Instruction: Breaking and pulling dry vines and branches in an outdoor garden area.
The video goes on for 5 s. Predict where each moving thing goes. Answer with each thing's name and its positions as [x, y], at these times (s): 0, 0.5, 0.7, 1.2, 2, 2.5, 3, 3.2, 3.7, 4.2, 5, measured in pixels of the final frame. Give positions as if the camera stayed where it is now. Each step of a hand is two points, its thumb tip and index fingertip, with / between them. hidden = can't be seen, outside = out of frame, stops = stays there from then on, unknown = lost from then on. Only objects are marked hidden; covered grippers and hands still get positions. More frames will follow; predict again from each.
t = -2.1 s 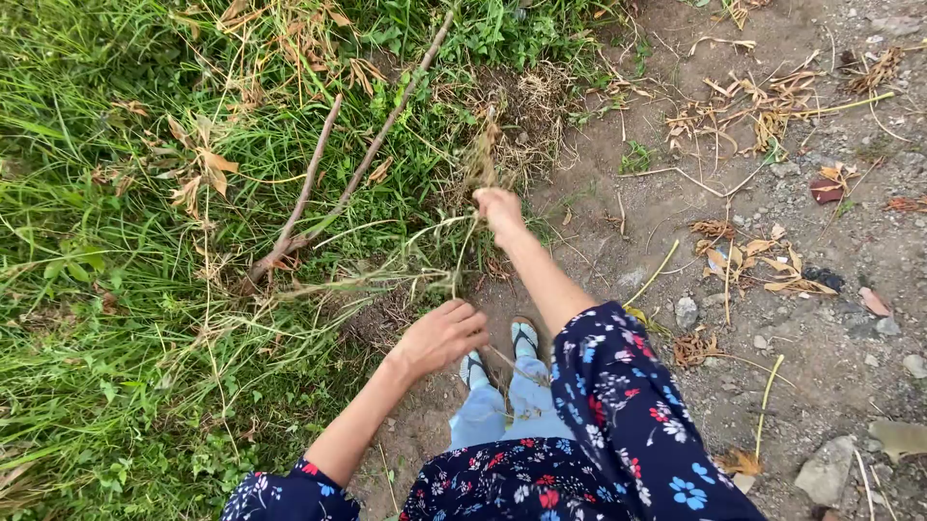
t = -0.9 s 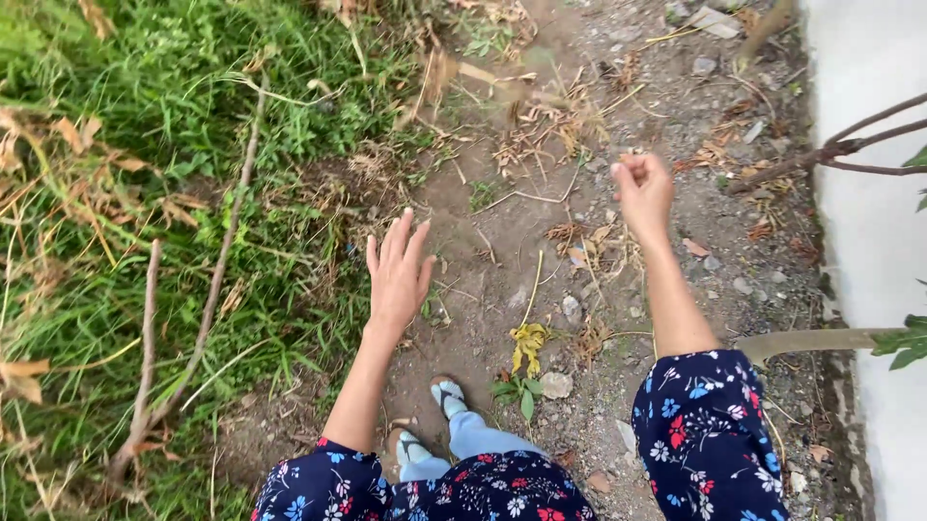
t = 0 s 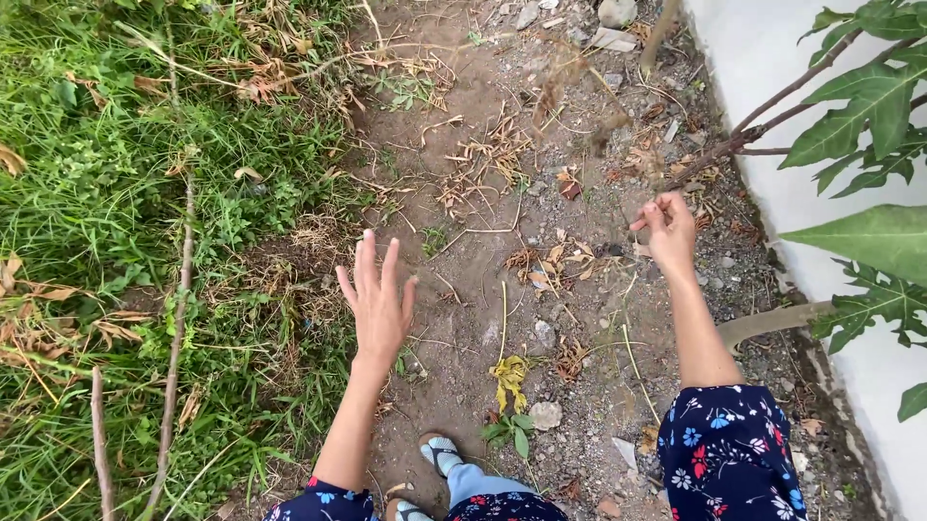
thin branching dry vine: [485, 51] [430, 261] [453, 267] [547, 111] hidden hidden hidden hidden hidden hidden hidden
left hand: [415, 280]/[393, 240] [437, 291]/[419, 254] [457, 303]/[446, 266] [454, 322]/[447, 280] [444, 342]/[437, 306] [421, 385]/[405, 356] [401, 423]/[381, 399] [390, 429]/[369, 408] [372, 432]/[357, 415] [362, 438]/[353, 409] [346, 404]/[326, 386]
right hand: [649, 202]/[650, 208] [635, 229]/[637, 232] [632, 230]/[634, 234] [617, 204]/[620, 207] [504, 320]/[503, 292] [475, 335]/[472, 313] [445, 363]/[441, 345] [432, 374]/[428, 357] [406, 374]/[390, 359] [398, 372]/[389, 359] [374, 298]/[364, 278]

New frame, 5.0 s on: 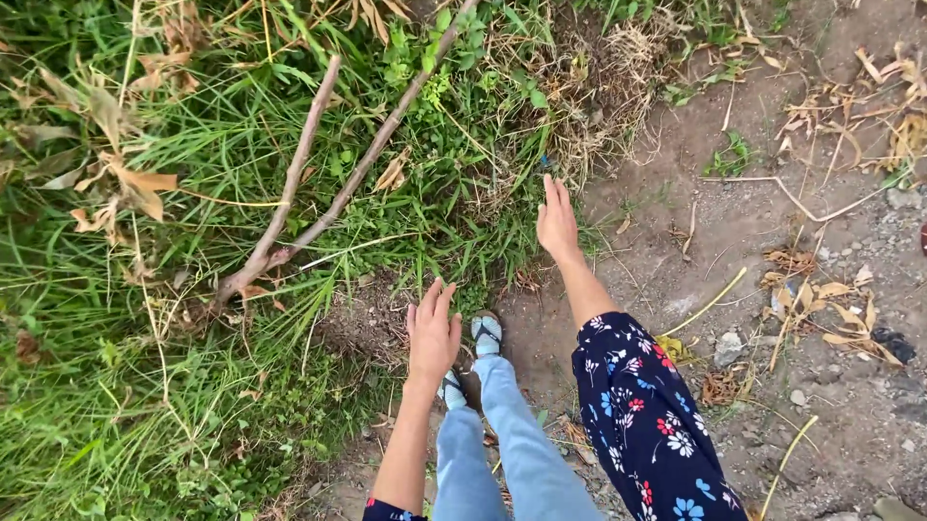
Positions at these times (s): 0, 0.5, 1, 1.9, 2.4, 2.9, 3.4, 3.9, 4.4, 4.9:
small green grass sprig: [533, 195] [527, 195] [556, 253] [591, 301] hidden hidden hidden hidden hidden hidden
left hand: [456, 318]/[449, 287] [459, 310]/[453, 280] [459, 319]/[455, 290] [459, 345]/[459, 318] [468, 354]/[469, 329] [472, 351]/[473, 326] [467, 349]/[468, 324] [467, 315]/[466, 291] [460, 285]/[456, 262] [462, 284]/[458, 260]
right hand: [543, 206]/[551, 174] [550, 187]/[532, 188] [578, 238]/[570, 239] [604, 296]/[605, 291] [615, 329]/[654, 300] [564, 338]/[581, 311] [535, 312]/[544, 290] [515, 264]/[519, 247] [490, 209]/[495, 176] [526, 203]/[518, 204]

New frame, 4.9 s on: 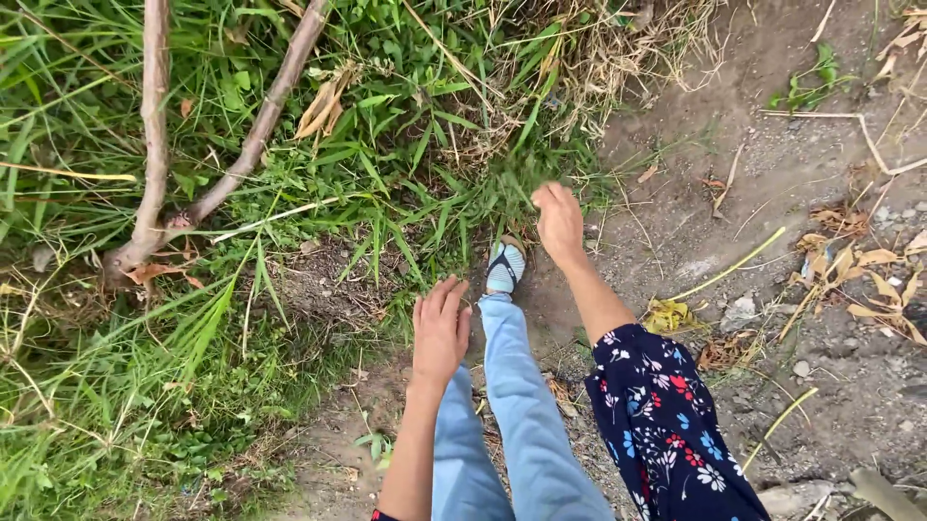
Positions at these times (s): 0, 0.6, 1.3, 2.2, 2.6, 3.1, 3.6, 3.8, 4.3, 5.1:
tuft of green grass: [513, 188] [515, 192] [604, 220] hidden hidden hidden hidden hidden hidden hidden
left hand: [466, 311]/[462, 283] [464, 313]/[460, 286] [465, 318]/[462, 291] [467, 339]/[468, 311] [461, 337]/[458, 311] [463, 346]/[451, 322] [458, 390]/[443, 373] [460, 403]/[444, 388] [441, 431]/[425, 415] [412, 483]/[394, 472]
right hand: [548, 198]/[539, 199] [542, 203]/[535, 198] [609, 251]/[606, 244] [574, 305]/[591, 278] [547, 311]/[552, 286] [524, 310]/[520, 283] [501, 310]/[488, 287] [490, 321]/[474, 297] [461, 347]/[444, 326] [429, 413]/[412, 393]

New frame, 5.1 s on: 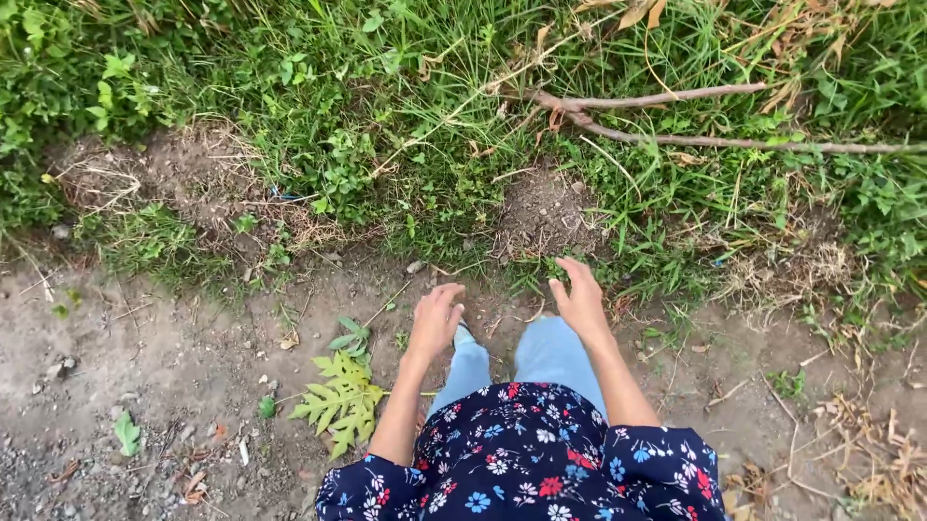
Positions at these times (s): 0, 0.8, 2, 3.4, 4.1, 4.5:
long vine with withered brown leaves: [514, 72] [514, 72] [506, 58] [668, 153] [671, 164] [678, 160]
left hand: [461, 309]/[461, 288] [463, 281]/[463, 259] [400, 171]/[403, 137] [527, 258]/[535, 260] [546, 254]/[551, 256] [564, 255]/[561, 255]
right hand: [554, 281]/[560, 258] [506, 248]/[512, 219] [495, 235]/[514, 214] [573, 255]/[572, 259] [584, 238]/[585, 242] [601, 245]/[599, 246]

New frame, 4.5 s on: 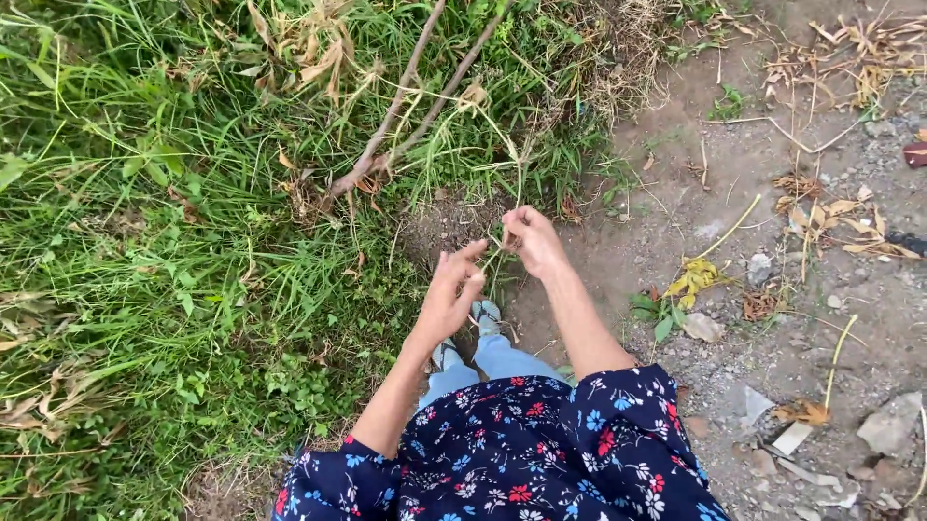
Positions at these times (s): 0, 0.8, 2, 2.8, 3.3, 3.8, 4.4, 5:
long vine with withered brown leaves: [475, 104] [482, 100] [472, 194] [465, 170] [472, 175] [451, 176] [491, 162] [499, 135]
short pale green vine piece: hidden hidden hidden hidden [488, 228] [627, 186] hidden hidden
left hand: [482, 279]/[481, 280] [488, 298]/[492, 296] [529, 304]/[539, 292] [557, 216]/[557, 196] [467, 233]/[465, 242] [573, 211]/[584, 197] [513, 243]/[511, 234] [532, 238]/[532, 239]
right hand: [509, 218]/[508, 220] [494, 207]/[498, 209] [554, 273]/[549, 273] [565, 293]/[561, 292] [569, 290]/[563, 288] [555, 294]/[550, 293] [586, 297]/[578, 296] [567, 252]/[553, 243]

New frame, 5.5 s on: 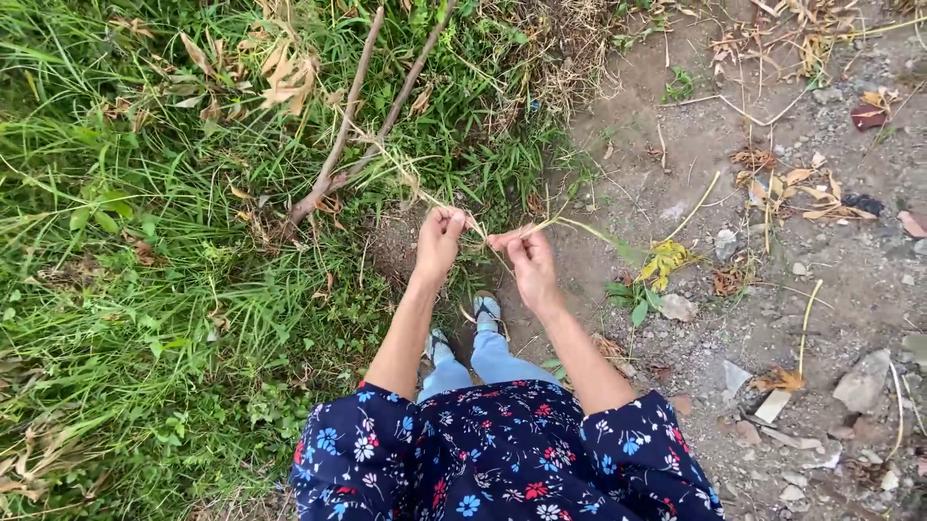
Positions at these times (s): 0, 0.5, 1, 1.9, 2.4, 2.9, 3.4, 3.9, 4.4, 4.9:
long vine with withered brown leaves: [384, 152] [422, 127] [382, 141] [403, 128] [412, 141] [414, 132] [391, 102] [382, 115] [397, 117] [412, 133]
curved green-tipped vine piece: [568, 223] [599, 266] [602, 253] [639, 225] [590, 249] hidden hidden hidden hidden hidden
left hand: [460, 213]/[462, 214] [505, 225]/[516, 223] [466, 225]/[460, 217] [474, 251]/[471, 239] [470, 255]/[474, 239] [485, 267]/[488, 250] [466, 233]/[456, 206] [466, 255]/[469, 249] [480, 277]/[480, 269] [464, 239]/[462, 228]
right hand: [511, 238]/[506, 242] [553, 268]/[548, 274] [603, 261]/[597, 255] [642, 230]/[634, 225] [582, 254]/[575, 255] [523, 242]/[517, 232] [490, 245]/[492, 245] [487, 247]/[492, 244] [496, 263]/[496, 261] [496, 270]/[493, 270]

